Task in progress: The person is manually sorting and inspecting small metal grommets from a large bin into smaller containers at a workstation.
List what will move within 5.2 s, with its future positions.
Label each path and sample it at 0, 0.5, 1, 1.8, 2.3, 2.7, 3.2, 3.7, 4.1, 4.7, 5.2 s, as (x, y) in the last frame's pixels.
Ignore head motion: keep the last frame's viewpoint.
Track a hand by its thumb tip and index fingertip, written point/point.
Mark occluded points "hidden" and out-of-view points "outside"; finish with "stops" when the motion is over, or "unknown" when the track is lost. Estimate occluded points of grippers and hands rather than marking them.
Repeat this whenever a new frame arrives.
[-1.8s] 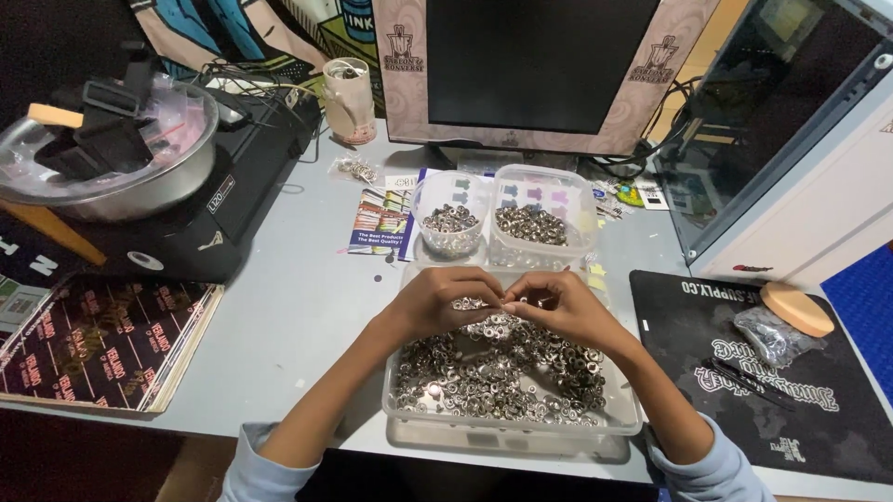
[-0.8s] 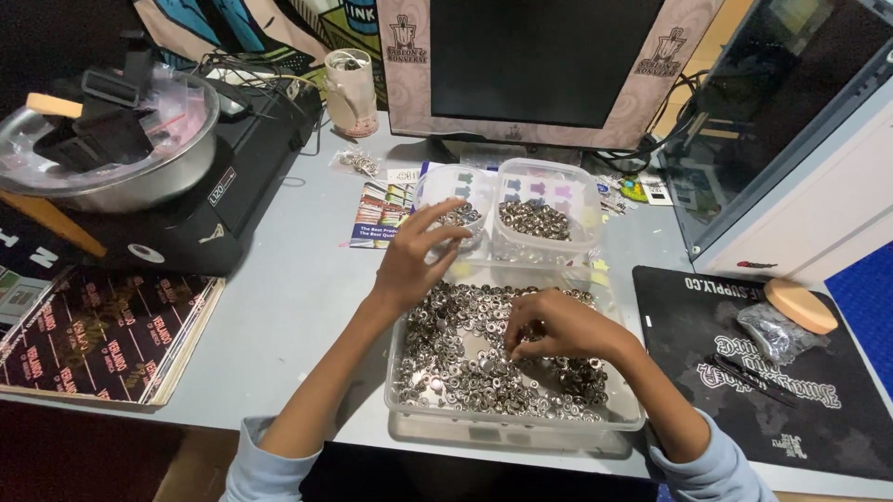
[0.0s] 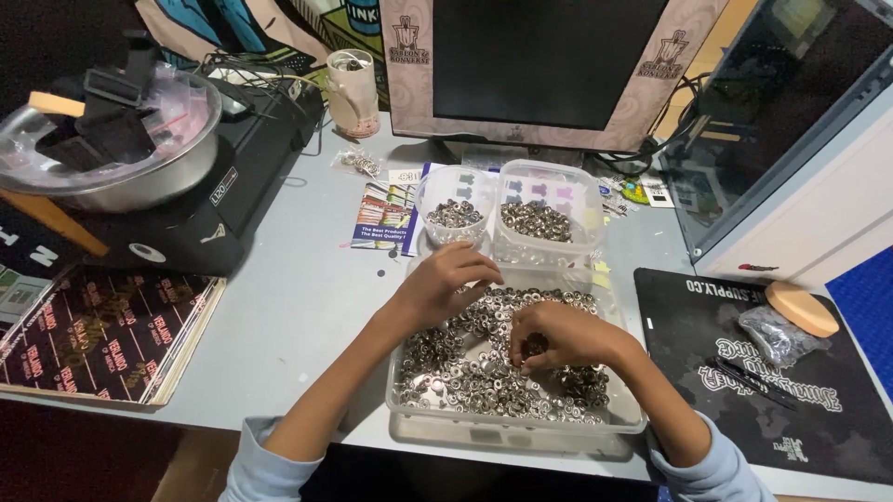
left hand: (487, 287)/(500, 283) (488, 291)/(500, 284) (486, 290)/(499, 282) (485, 295)/(497, 288) (480, 297)/(491, 291) (480, 300)/(492, 292) (481, 300)/(493, 293) (481, 301)/(495, 294) (481, 300)/(494, 292) (471, 319)/(485, 307) (495, 294)/(500, 280)
right hand: (521, 375)/(516, 362) (528, 378)/(527, 371) (531, 371)/(533, 369) (586, 230)/(585, 223) (520, 370)/(506, 356) (519, 379)/(508, 362) (514, 350)/(499, 338) (574, 247)/(569, 223) (508, 345)/(488, 330) (516, 309)/(507, 303) (513, 293)/(511, 282)

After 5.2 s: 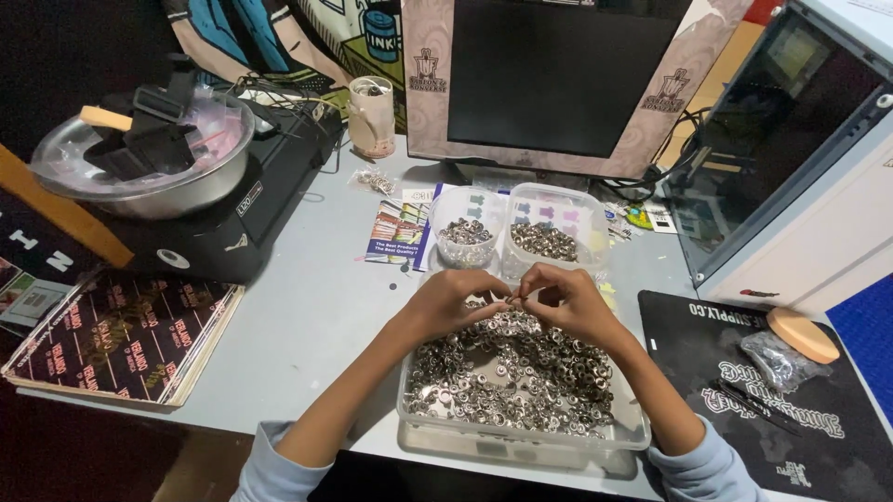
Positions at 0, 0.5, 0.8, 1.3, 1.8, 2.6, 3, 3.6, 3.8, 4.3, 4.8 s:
small metal grommet: (512, 300) (496, 282) (474, 246) hidden hidden hidden hidden hidden hidden hidden hidden
small metal grommet: hidden hidden hidden hidden hidden (514, 315) (517, 314) (489, 269) (473, 247) hidden hidden
left hand: (504, 309)/(510, 296) (492, 289)/(498, 282) (464, 260)/(477, 250) (477, 273)/(489, 260) (487, 295)/(493, 292) (510, 327)/(509, 308) (507, 325)/(509, 312) (487, 277)/(487, 266) (468, 256)/(478, 247) (482, 268)/(491, 245) (499, 304)/(503, 297)
right hand: (523, 308)/(521, 298) (531, 310)/(516, 304) (524, 323)/(508, 317) (528, 326)/(511, 319) (534, 342)/(513, 331) (518, 320)/(522, 308) (516, 321)/(522, 310) (523, 321)/(522, 318) (524, 343)/(526, 333) (520, 327)/(509, 313) (511, 325)/(502, 320)

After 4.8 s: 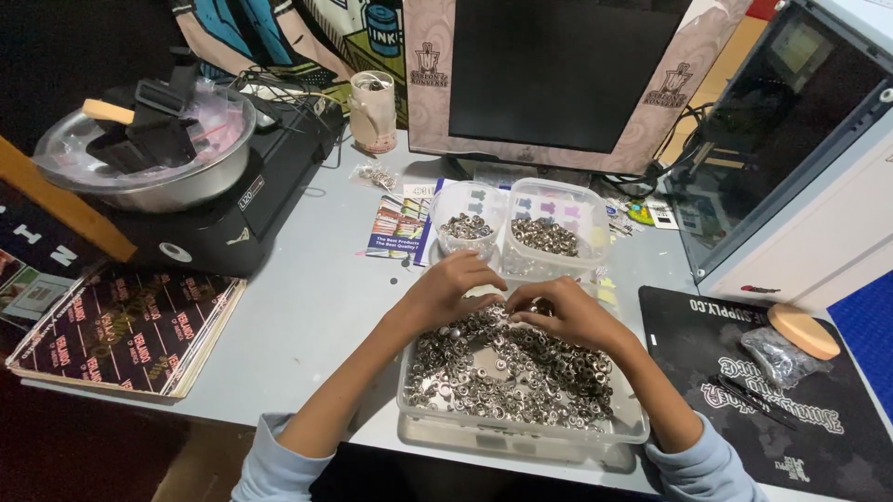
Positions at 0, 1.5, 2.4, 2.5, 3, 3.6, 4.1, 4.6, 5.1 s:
small metal grommet: hidden hidden hidden hidden hidden (506, 314) (498, 288) (462, 234) hidden
left hand: (498, 298)/(503, 291) (466, 256)/(481, 225) (500, 314)/(504, 301) (500, 320)/(506, 305) (494, 317)/(504, 305) (501, 326)/(505, 314) (492, 295)/(497, 291) (461, 237)/(455, 236) (478, 249)/(483, 236)
right hand: (510, 318)/(501, 313) (510, 344)/(502, 326) (510, 312)/(504, 307) (509, 313)/(503, 312) (513, 349)/(509, 333) (511, 317)/(506, 311) (527, 313)/(525, 310) (522, 337)/(527, 331) (521, 308)/(509, 299)

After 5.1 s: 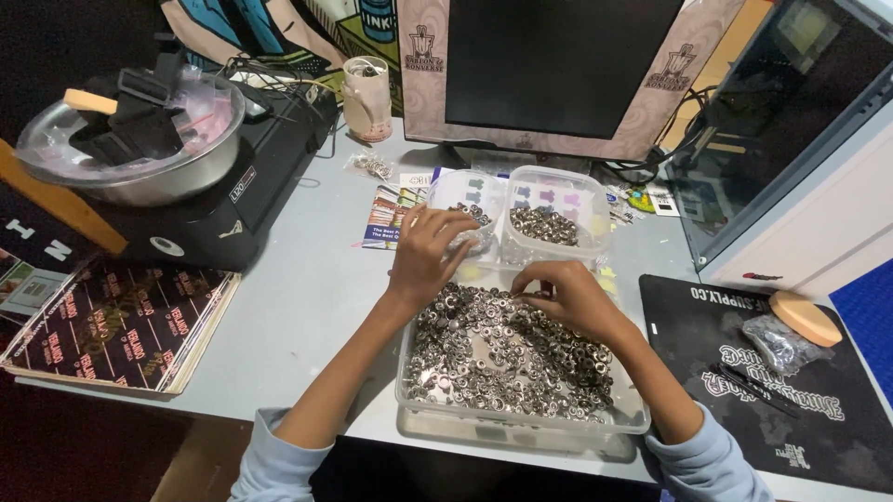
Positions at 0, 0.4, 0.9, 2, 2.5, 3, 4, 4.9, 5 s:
left hand: (476, 239)/(480, 226) (484, 266)/(486, 255) (466, 270)/(474, 267) (452, 264)/(460, 252) (449, 225)/(459, 212) (484, 275)/(490, 268) (495, 393)/(502, 348) (496, 311)/(495, 303) (496, 313)/(494, 301)
right hand: (520, 299)/(508, 290) (524, 291)/(513, 284) (530, 298)/(520, 292) (527, 302)/(518, 299) (529, 296)/(521, 290) (536, 295)/(526, 290) (510, 363)/(500, 347) (520, 297)/(510, 291) (520, 292)/(507, 284)

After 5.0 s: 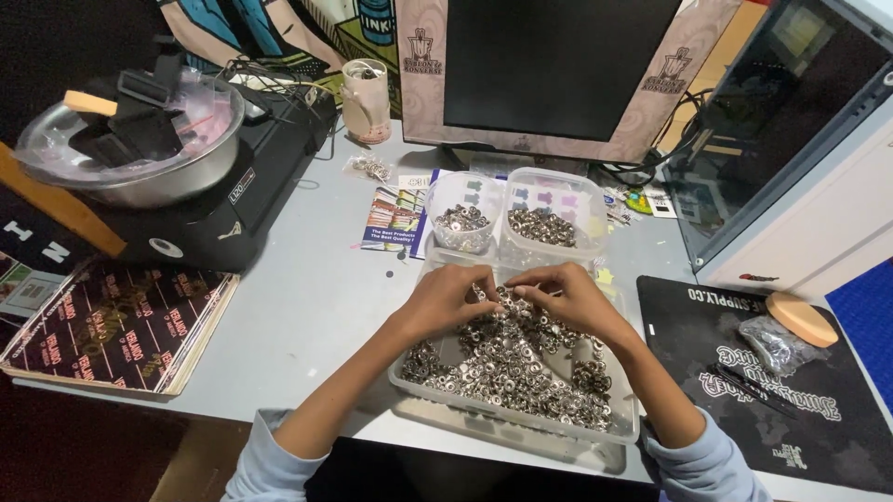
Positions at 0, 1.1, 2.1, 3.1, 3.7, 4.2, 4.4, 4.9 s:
left hand: (494, 313)/(492, 301) (498, 297)/(501, 294) (409, 256)/(417, 252) (500, 303)/(506, 268) (474, 323)/(489, 319) (476, 327)/(483, 326) (479, 317)/(485, 314) (487, 313)/(494, 306)
right hand: (518, 292)/(505, 284) (523, 272)/(513, 270) (561, 243)/(565, 222) (511, 299)/(503, 290) (568, 256)/(558, 247) (552, 257)/(550, 235) (523, 301)/(503, 291) (520, 331)/(507, 322)

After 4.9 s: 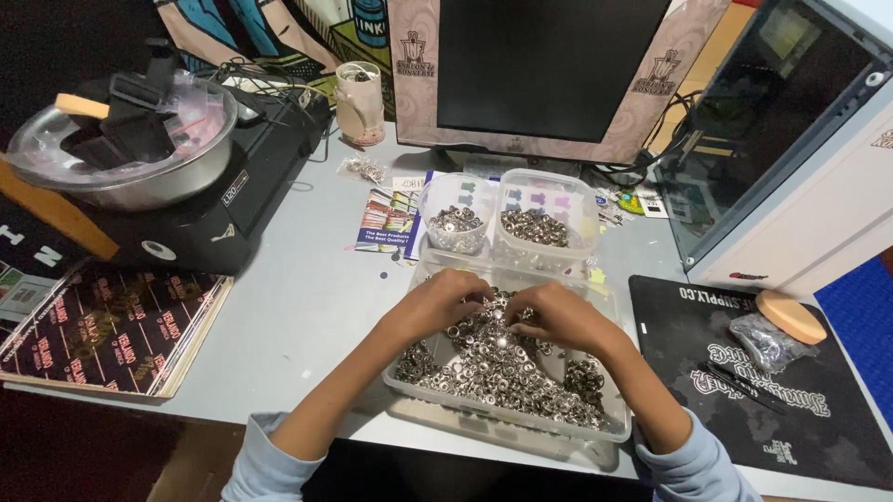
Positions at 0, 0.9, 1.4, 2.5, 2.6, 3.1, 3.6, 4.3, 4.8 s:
small metal grommet: hidden hidden hidden (507, 287) (506, 287) (511, 289) (556, 236) hidden hidden
left hand: (481, 312)/(488, 305) (476, 310)/(491, 297) (472, 316)/(478, 312) (478, 317)/(479, 311) (481, 318)/(482, 311) (492, 331)/(494, 324) (484, 351)/(496, 336) (489, 326)/(492, 315) (491, 304)/(490, 297)
right hand: (514, 331)/(501, 322) (499, 330)/(490, 317) (510, 337)/(499, 326) (509, 292)/(503, 281) (510, 291)/(503, 283) (511, 293)/(510, 293) (561, 244)/(556, 227) (504, 301)/(495, 289) (508, 292)/(503, 280)

